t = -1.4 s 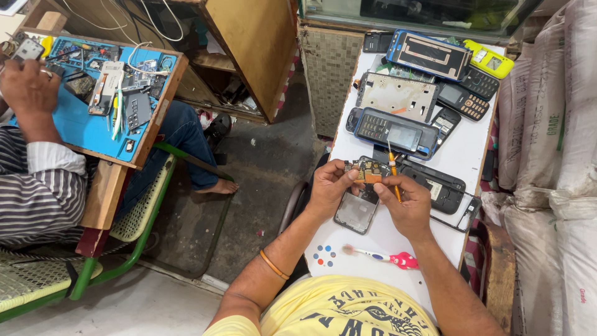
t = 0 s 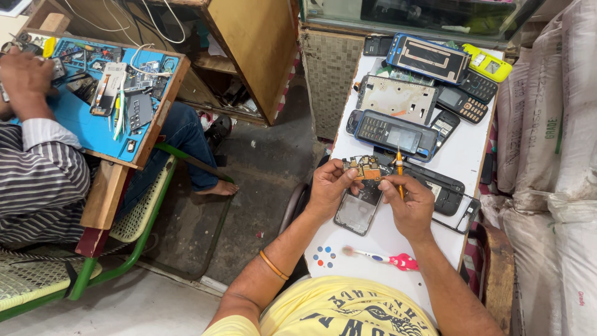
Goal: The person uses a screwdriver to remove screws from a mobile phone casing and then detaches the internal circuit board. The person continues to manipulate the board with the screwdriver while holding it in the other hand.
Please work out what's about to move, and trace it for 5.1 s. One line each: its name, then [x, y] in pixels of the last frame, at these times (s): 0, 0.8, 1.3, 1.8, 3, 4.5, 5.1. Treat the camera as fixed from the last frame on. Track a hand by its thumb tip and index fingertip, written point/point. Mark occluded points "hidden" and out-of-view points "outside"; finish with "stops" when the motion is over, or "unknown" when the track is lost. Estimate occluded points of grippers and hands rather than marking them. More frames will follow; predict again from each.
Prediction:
small phone circuit board with copper patch: [365, 169] [349, 155] [361, 162] [363, 164] [361, 162] [369, 173] [373, 172]
left hand: [354, 172]/[354, 172] [341, 162]/[344, 161] [353, 169]/[353, 168] [354, 170]/[352, 169] [352, 168]/[351, 167] [358, 174]/[359, 173] [360, 178]/[363, 178]

